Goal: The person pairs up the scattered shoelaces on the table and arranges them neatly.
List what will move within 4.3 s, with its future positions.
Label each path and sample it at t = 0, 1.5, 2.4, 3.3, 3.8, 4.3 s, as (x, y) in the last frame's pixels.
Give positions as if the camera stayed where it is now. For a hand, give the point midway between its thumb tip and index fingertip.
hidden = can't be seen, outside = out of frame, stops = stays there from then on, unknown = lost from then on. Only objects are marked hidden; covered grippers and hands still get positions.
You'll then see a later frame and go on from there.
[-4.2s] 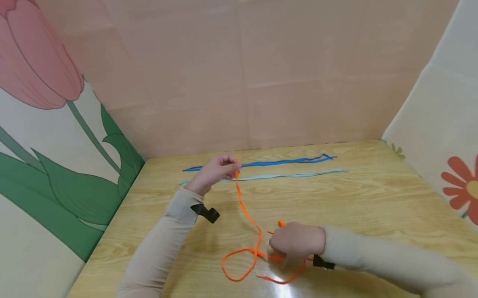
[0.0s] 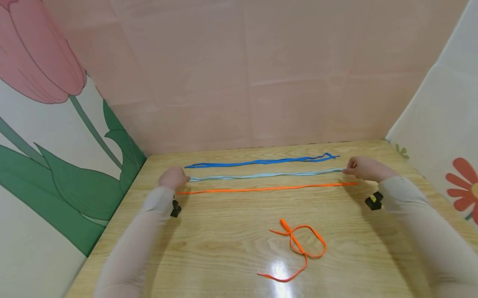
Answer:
orange shoelace: (299, 245) (300, 239) (293, 228) (262, 239) (272, 153) (268, 175)

